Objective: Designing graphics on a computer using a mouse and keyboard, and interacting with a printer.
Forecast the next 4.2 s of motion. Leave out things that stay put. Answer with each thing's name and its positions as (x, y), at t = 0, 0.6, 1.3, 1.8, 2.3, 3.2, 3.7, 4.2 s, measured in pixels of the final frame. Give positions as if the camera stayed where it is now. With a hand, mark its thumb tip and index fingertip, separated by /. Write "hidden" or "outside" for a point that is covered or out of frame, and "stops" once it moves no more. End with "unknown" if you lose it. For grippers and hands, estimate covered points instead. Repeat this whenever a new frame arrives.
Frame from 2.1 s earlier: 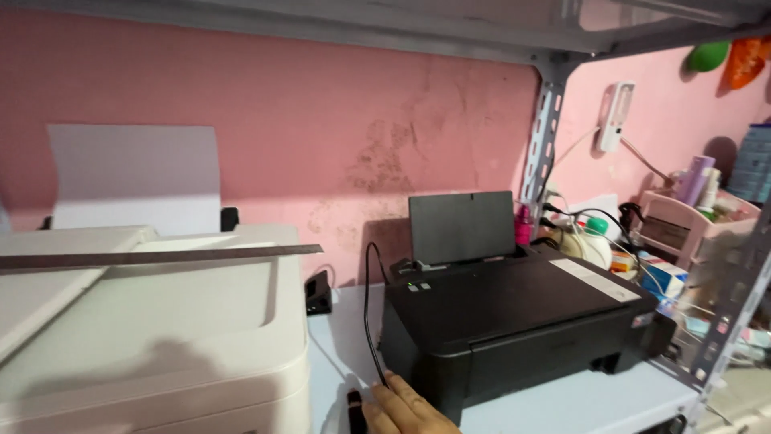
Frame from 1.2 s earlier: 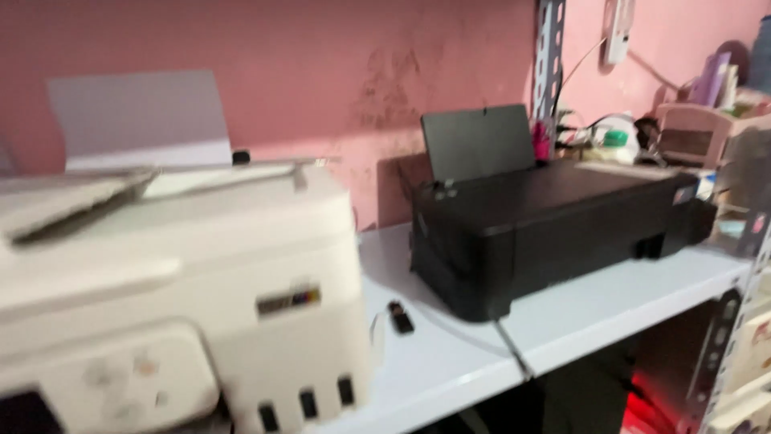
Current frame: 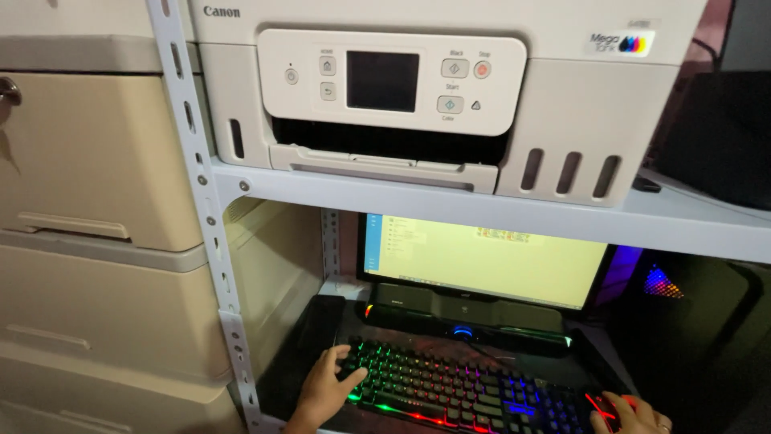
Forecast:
left hand: (362, 374)/(346, 348) (359, 381)/(353, 357) stops

